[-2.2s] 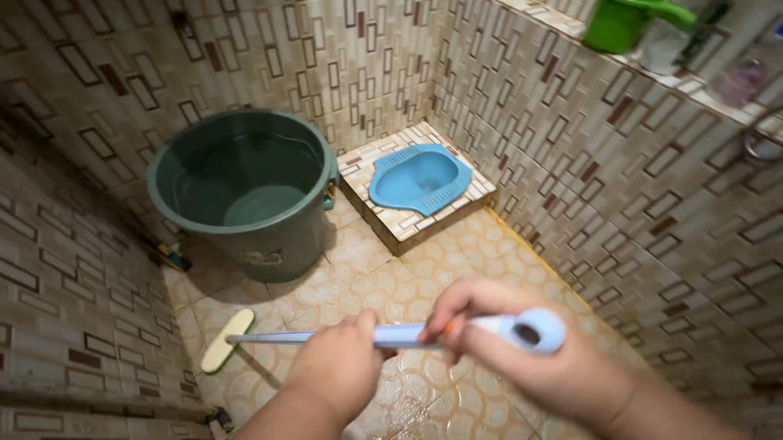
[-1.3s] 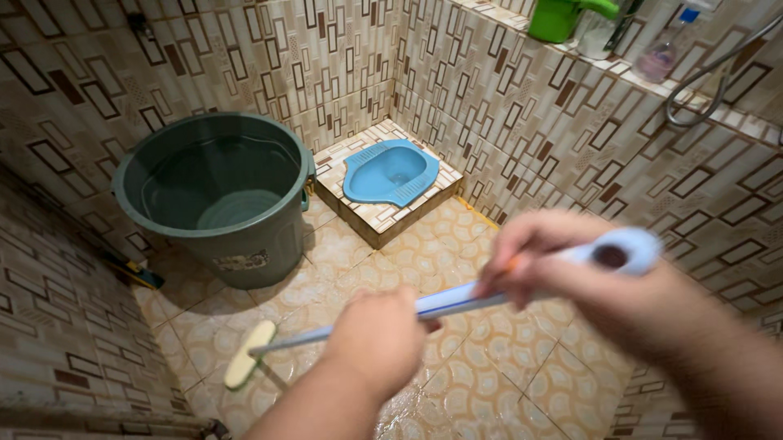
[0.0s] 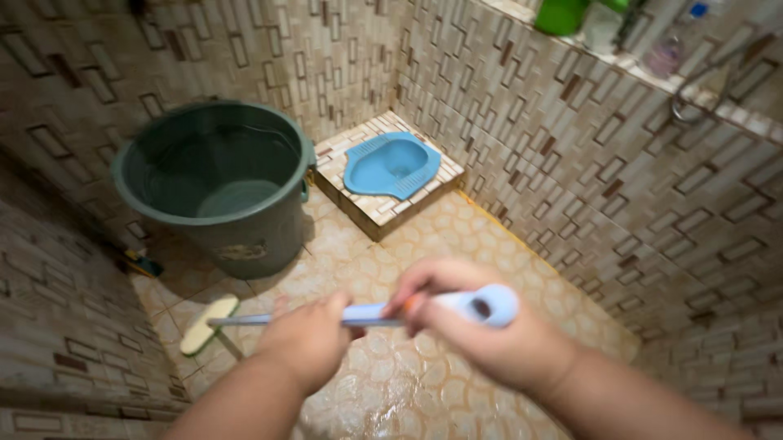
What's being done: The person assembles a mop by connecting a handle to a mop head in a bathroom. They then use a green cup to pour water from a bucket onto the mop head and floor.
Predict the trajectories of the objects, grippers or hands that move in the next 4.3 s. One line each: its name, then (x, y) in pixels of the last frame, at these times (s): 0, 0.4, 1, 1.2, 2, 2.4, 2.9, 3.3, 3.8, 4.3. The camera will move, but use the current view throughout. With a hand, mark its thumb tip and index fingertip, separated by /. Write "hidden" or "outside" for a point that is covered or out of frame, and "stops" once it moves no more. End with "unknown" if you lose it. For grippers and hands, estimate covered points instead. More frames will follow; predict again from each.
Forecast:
long blue-handled floor brush: (281, 319) (332, 329) (284, 329) (309, 327) (310, 311) (270, 303) (242, 301) (244, 317) (246, 318) (269, 325)
left hand: (354, 329)/(349, 325) (432, 317)/(410, 306) (356, 339)/(345, 331) (403, 320)/(390, 310) (366, 310)/(350, 297) (338, 324)/(328, 288) (315, 317)/(304, 293) (326, 324)/(309, 304) (345, 311)/(321, 297) (372, 311)/(355, 296)
right hand: (408, 307)/(394, 309) (516, 258)/(498, 264) (406, 335)/(396, 336) (482, 263)/(466, 271) (416, 264)/(404, 272) (342, 307)/(333, 311) (317, 303)/(311, 305) (331, 285)/(324, 288) (343, 251)/(335, 259) (411, 248)/(395, 253)

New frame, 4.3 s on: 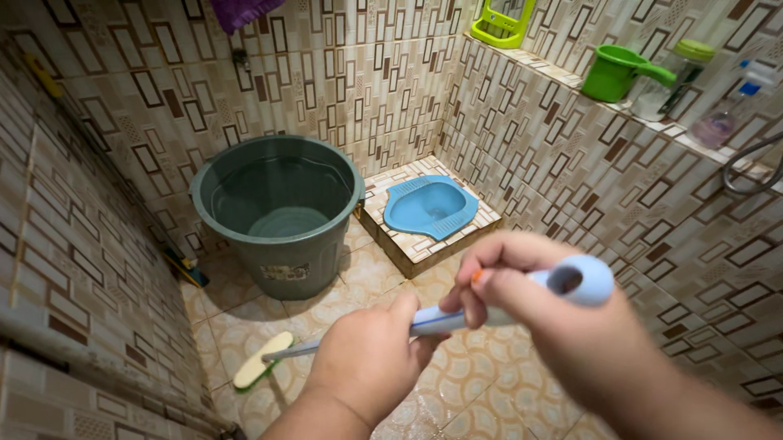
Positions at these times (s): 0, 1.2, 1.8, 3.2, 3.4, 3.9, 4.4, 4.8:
long blue-handled floor brush: (336, 342) (407, 394) (437, 407) outside outside (408, 421) (400, 373) (383, 364)
left hand: (422, 342)/(406, 326) (464, 406)/(464, 379) (498, 425)/(504, 407) outside/(542, 432) outside/(550, 431) outside/(456, 428) (443, 382)/(444, 373) (454, 374)/(443, 357)
right hand: (479, 286)/(463, 289) (594, 397)/(576, 403) outside outside outside outside (546, 388)/(531, 386) (535, 330)/(516, 328)

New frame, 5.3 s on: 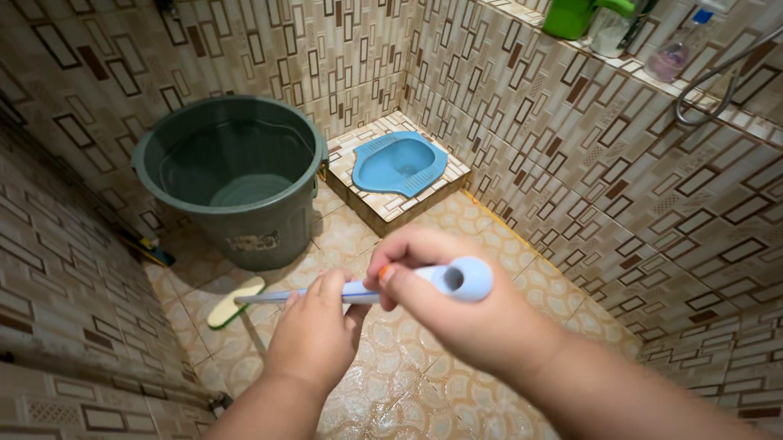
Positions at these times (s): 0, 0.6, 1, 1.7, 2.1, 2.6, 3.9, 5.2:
long blue-handled floor brush: (300, 295) (281, 294) (281, 276) (291, 294) (308, 276) (359, 241) (389, 256) (226, 222)
left hand: (365, 301)/(349, 277) (341, 300)/(330, 283) (337, 292)/(335, 275) (354, 308)/(343, 286) (351, 298)/(349, 277) (412, 258)/(402, 231) (432, 266)/(419, 247) (289, 242)/(273, 210)
right hand: (385, 276)/(376, 279) (362, 274)/(351, 277) (361, 275)/(353, 280) (384, 285)/(376, 282) (385, 273)/(375, 273) (459, 209)/(451, 209) (480, 215)/(467, 225) (270, 218)/(263, 211)

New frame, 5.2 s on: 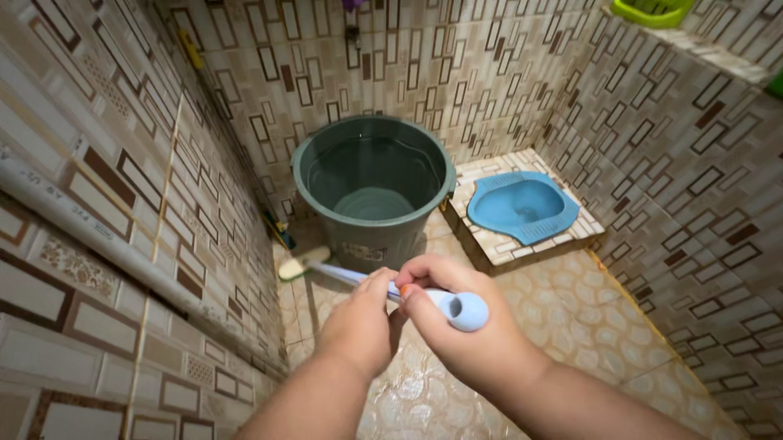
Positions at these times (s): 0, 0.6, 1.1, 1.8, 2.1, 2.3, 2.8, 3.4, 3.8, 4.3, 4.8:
long blue-handled floor brush: (357, 279) (355, 277) (344, 283) (372, 291) (406, 332) (404, 339) (438, 344) (468, 340) (457, 345) (511, 344) (556, 354)
left hand: (406, 305)/(395, 266) (386, 331)/(382, 267) (373, 331)/(370, 271) (413, 318)/(418, 286) (496, 360)/(489, 329) (485, 376)/(479, 350) (542, 348)/(518, 331) (550, 345)/(525, 333) (531, 374)/(515, 364) (601, 372)/(587, 364) (666, 375)/(652, 368)
right hand: (409, 298)/(401, 286) (406, 298)/(399, 286) (392, 303)/(387, 291) (429, 321)/(432, 264) (581, 396)/(571, 364) (566, 407)/(558, 381) (640, 363)/(606, 336) (661, 353)/(639, 340) (636, 403)/(591, 373) (735, 403)/(668, 365) outside/(768, 366)

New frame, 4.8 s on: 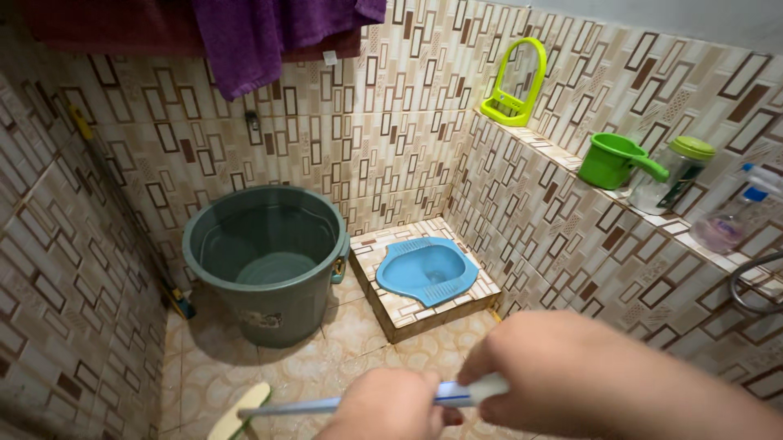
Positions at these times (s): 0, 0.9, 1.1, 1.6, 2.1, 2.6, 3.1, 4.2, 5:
long blue-handled floor brush: (330, 405) outside outside outside outside outside outside outside outside
left hand: (440, 416)/(436, 411) outside outside outside outside outside outside outside outside
right hand: (505, 420)/(479, 395) outside outside outside outside outside outside outside outside

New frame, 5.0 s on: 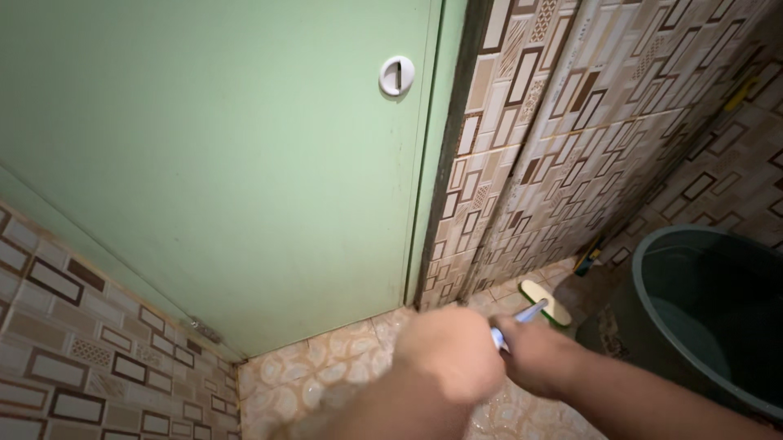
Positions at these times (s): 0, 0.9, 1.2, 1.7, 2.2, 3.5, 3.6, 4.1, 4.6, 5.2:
long blue-handled floor brush: (516, 321) (522, 318) (476, 297) (528, 294) (560, 282) (443, 302) (435, 299) (378, 329) (388, 339) (441, 318)
left hand: (489, 355)/(472, 351) (504, 350)/(487, 344) (450, 294)/(436, 288) (511, 318)/(496, 313) (548, 302)/(523, 299) (409, 310)/(391, 303) (408, 308)/(390, 304) (323, 321)/(317, 310) (343, 355)/(339, 342) (394, 336)/(388, 324)
right hand: (493, 349)/(492, 324) (493, 340)/(492, 319) (461, 305)/(471, 294) (503, 323)/(491, 297) (530, 309)/(522, 288) (423, 315)/(431, 306) (420, 315)/(427, 305) (356, 338)/(376, 326) (371, 352)/(378, 329) (410, 339)/(415, 320)

